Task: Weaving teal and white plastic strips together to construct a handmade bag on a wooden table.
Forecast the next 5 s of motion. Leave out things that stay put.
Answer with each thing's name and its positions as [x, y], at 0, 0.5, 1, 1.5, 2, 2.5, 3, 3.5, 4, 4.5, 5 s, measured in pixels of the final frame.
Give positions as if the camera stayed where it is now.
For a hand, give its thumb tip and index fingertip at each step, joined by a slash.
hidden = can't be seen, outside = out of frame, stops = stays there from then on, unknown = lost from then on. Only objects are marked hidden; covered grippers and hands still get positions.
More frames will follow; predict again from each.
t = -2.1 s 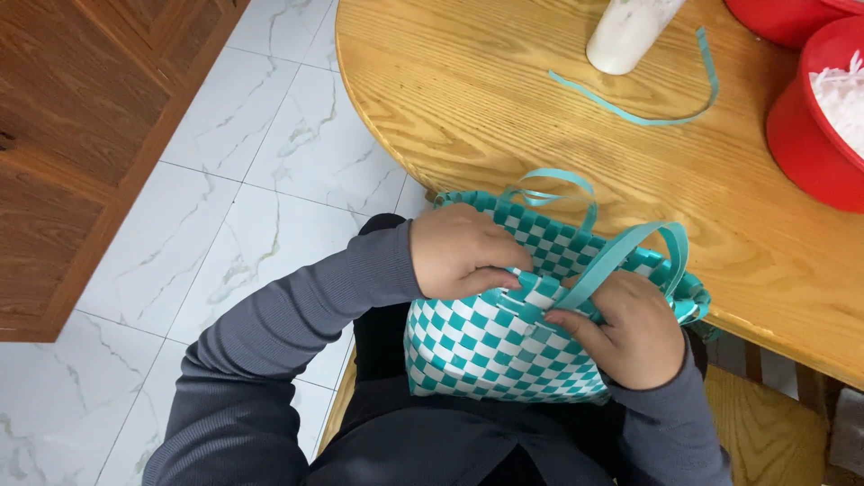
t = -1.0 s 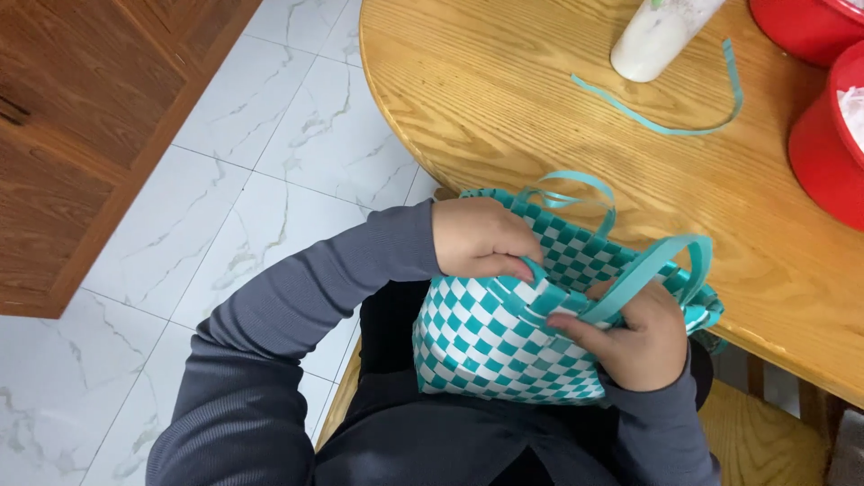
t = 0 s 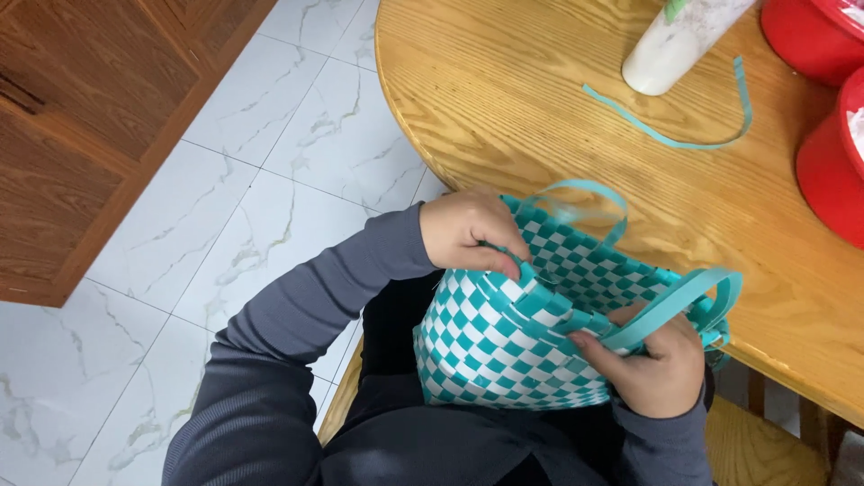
teal and white woven bag: [549, 313] [543, 309] [547, 311] [553, 319] [632, 427] [632, 421] [645, 447] [641, 434] [643, 444] [630, 419] [630, 417]
left hand: [516, 278]/[532, 268] [495, 253]/[520, 253] [495, 245]/[536, 222] [516, 271]/[545, 262] [707, 343]/[776, 287] [693, 337]/[674, 325] [692, 440]/[651, 413] [743, 411]/[727, 378] [736, 413]/[652, 399] [707, 331]/[740, 297] [697, 356]/[728, 318]
right hand: [574, 332]/[606, 332] [584, 342]/[597, 316] [598, 353]/[609, 330] [608, 368]/[625, 351] [759, 334]/[825, 316] [751, 357]/[720, 328] [700, 425]/[690, 396] [730, 374]/[708, 339] [703, 394]/[694, 366] [722, 323]/[707, 304] [731, 338]/[713, 318]

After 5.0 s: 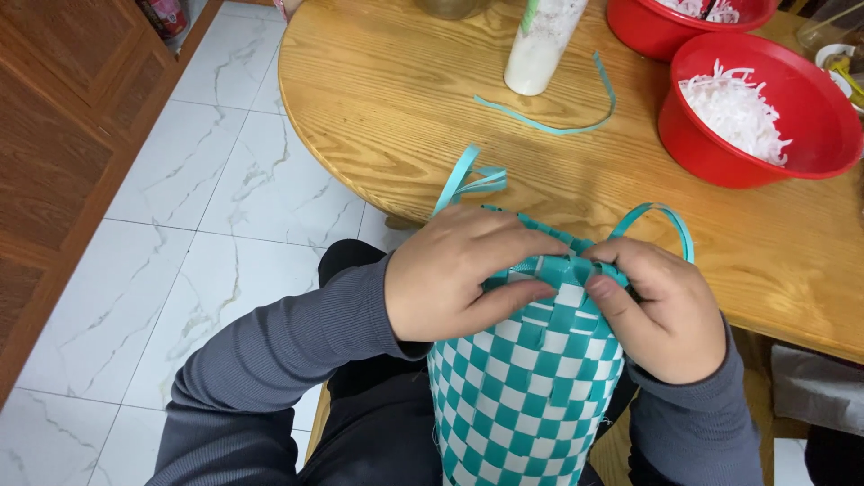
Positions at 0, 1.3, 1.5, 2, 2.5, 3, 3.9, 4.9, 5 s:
left hand: [550, 289]/[565, 254] [542, 298]/[556, 256] [540, 298]/[556, 255] [537, 300]/[552, 261] [533, 304]/[549, 261] [508, 262]/[531, 243] [536, 300]/[572, 278] [520, 253]/[540, 207] [510, 227]/[543, 194]
right hand: [593, 274]/[582, 264] [581, 293]/[583, 285] [583, 288]/[583, 288] [573, 303]/[581, 280] [568, 310]/[576, 285] [604, 307]/[605, 256] [596, 316]/[592, 275] [636, 315]/[626, 272] [637, 309]/[626, 266]

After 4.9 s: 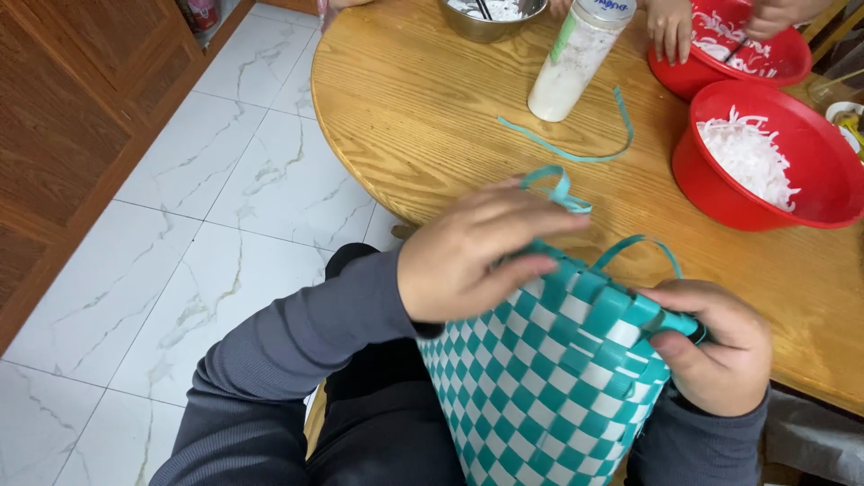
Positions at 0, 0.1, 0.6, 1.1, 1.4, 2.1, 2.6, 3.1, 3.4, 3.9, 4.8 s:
teal and white woven bag: [547, 367] [542, 366] [544, 370] [569, 362] [528, 312] [510, 308] [535, 316] [515, 315] [504, 313] [500, 310] [512, 321]
left hand: [556, 266]/[583, 223] [549, 240]/[583, 212] [577, 313]/[606, 271] [539, 366]/[502, 288] [577, 352]/[532, 293] [471, 249]/[479, 232] [515, 274]/[508, 272] [515, 258]/[499, 258] [506, 268]/[504, 255] [504, 275]/[501, 263] [506, 244]/[497, 233]
right hand: [657, 338]/[648, 296] [657, 333]/[647, 290] [682, 355]/[659, 308] [823, 402]/[789, 347] [668, 340]/[649, 268] [580, 340]/[582, 324] [621, 319]/[615, 287] [570, 322]/[568, 299] [564, 320]/[566, 300] [565, 329]/[564, 311] [558, 272]/[571, 263]

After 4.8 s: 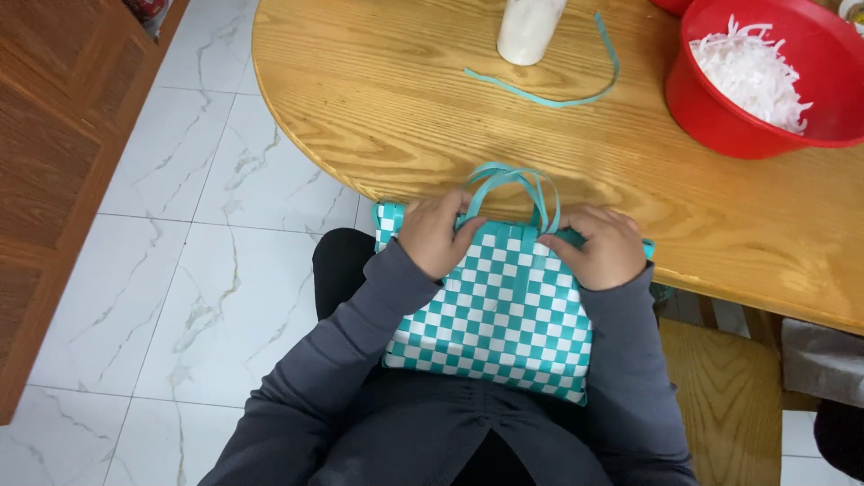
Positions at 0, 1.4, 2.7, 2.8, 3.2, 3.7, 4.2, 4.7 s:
teal and white woven bag: [497, 300] [493, 300] [478, 285] [476, 281] [470, 280] [470, 280] [470, 280] [456, 280]
loose teal plastic strip: [568, 104] [568, 104] [570, 230] [590, 241] [613, 316] [647, 353] [594, 347] [508, 269]
left hand: [481, 217]/[470, 206] [473, 212]/[469, 190] [477, 302]/[492, 279] [486, 311]/[502, 301] [493, 353]/[510, 355] [494, 362]/[501, 350] [425, 325]/[419, 311] [325, 259]/[317, 270]
right hand: [542, 240]/[555, 228] [535, 242]/[547, 225] [538, 323]/[554, 286] [540, 323]/[556, 301] [563, 364]/[548, 360] [679, 358]/[678, 351] [635, 353]/[633, 349] [628, 234]/[618, 215]

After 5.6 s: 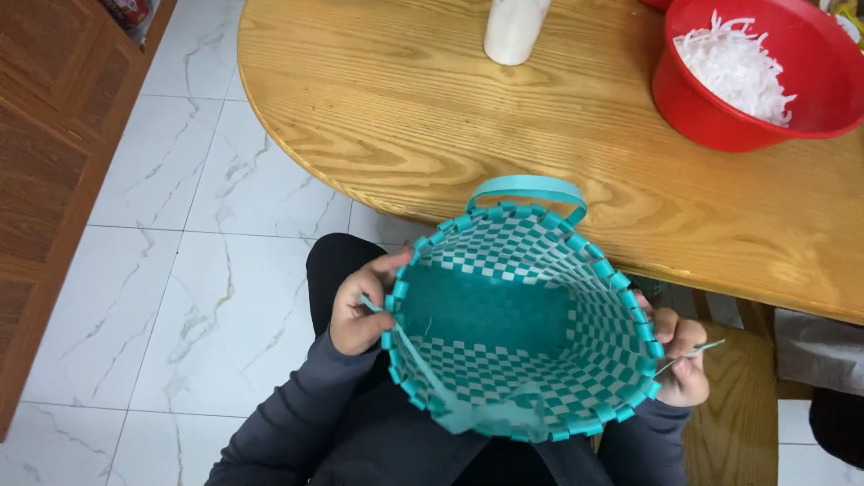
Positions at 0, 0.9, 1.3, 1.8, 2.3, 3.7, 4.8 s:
teal and white woven bag: [516, 321] [506, 311] [487, 304] stops
loose teal plastic strip: [499, 421] [549, 285] [556, 320] [515, 355] [545, 318] [490, 303] [495, 285]
left hand: [395, 317]/[378, 308] [389, 261]/[413, 255] [391, 268]/[396, 271] [349, 262]/[365, 256] [325, 294]/[336, 308] [349, 281]/[353, 262] [368, 272]/[365, 273]
right hand: [676, 361]/[673, 358] [654, 318]/[645, 316] [674, 334]/[683, 331] [626, 352]/[626, 344] [714, 336]/[704, 334] [607, 353]/[607, 343] [596, 345]/[610, 341]

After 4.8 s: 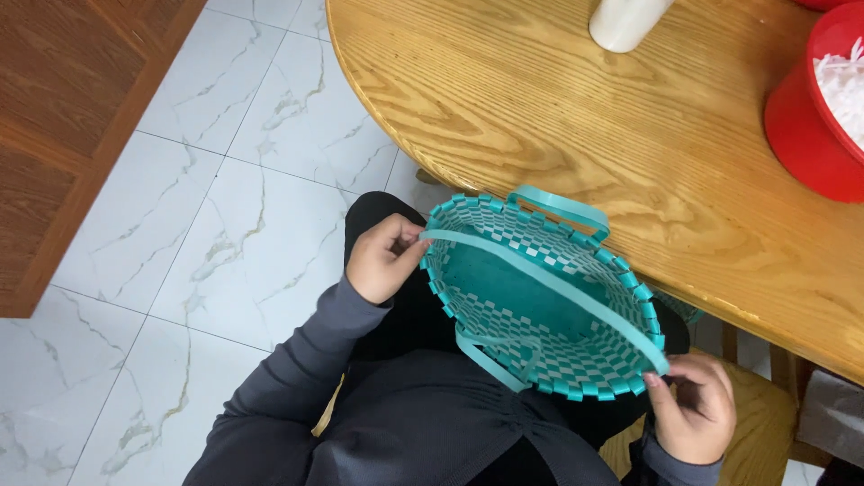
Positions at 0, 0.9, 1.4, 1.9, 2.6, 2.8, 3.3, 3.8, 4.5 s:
teal and white woven bag: [543, 294] [530, 296] [595, 318] [579, 296] [592, 296] [571, 294] [560, 286] [730, 231] [698, 235]
loose teal plastic strip: [556, 283] [537, 311] [635, 278] [652, 139] [707, 90] [622, 75] [539, 38] [119, 72] [273, 344]
left hand: [427, 240]/[424, 241] [437, 276]/[436, 258] [482, 328]/[465, 307] [517, 236]/[488, 247] [503, 239]/[481, 259] [484, 227]/[491, 235] [421, 212]/[439, 202] [295, 216]/[290, 204] [490, 314]/[503, 324]
right hand: [647, 369]/[664, 369] [631, 331]/[645, 308] [728, 326]/[742, 309] [678, 239]/[672, 239] [756, 357]/[699, 232] [613, 302]/[631, 212] [614, 207]/[603, 183] outside outside

